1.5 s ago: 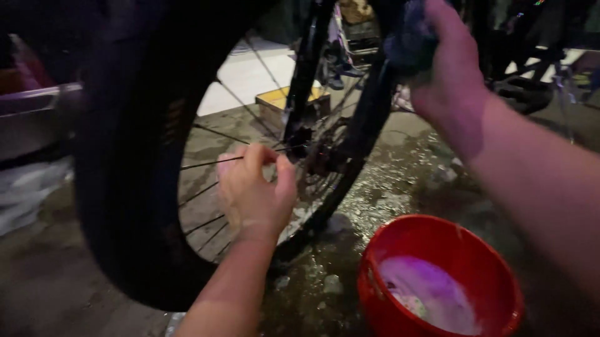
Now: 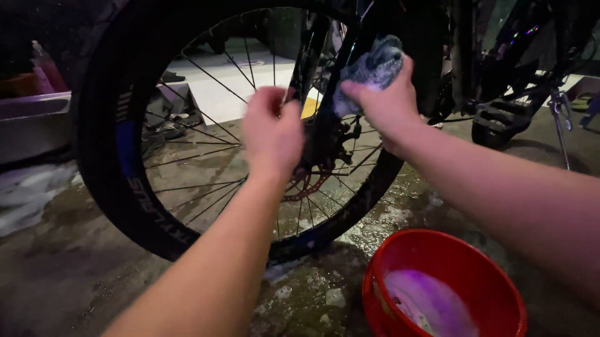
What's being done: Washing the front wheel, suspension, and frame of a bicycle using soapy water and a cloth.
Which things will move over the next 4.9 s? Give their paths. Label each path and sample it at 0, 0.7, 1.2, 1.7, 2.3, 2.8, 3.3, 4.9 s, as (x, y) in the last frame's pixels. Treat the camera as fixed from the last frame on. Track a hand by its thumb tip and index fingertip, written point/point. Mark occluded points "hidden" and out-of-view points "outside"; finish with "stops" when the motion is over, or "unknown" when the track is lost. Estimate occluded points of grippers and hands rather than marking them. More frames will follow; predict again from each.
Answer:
soapy blue-grey cloth: (371, 71) (338, 77) (322, 99) (365, 40) (368, 43) outside outside hidden
black bicycle front wheel: (258, 126) (264, 116) (253, 108) (261, 113) (255, 106) (252, 117) (254, 135) (254, 124)
left hand: (290, 103)/(281, 94) (280, 30)/(348, 68) (267, 18)/(327, 61) (315, 6)/(353, 71) (325, 4)/(360, 63) (338, 29)/(345, 73) (352, 43)/(343, 75) (358, 83)/(335, 89)
right hand: (346, 85)/(389, 54) (319, 93)/(325, 72) (333, 113)/(322, 98) (362, 65)/(357, 53) (352, 72)/(363, 36) (379, 17)/outside outside unknown

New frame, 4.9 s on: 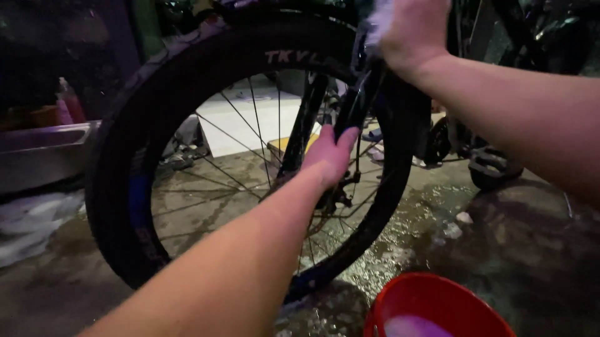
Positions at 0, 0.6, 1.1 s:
soapy blue-grey cloth: hidden (393, 6) (296, 89)
black bicycle front wheel: (261, 168) (259, 209) outside
left hand: (357, 130)/(338, 134) (359, 159)/(327, 160) (300, 248)/(267, 259)

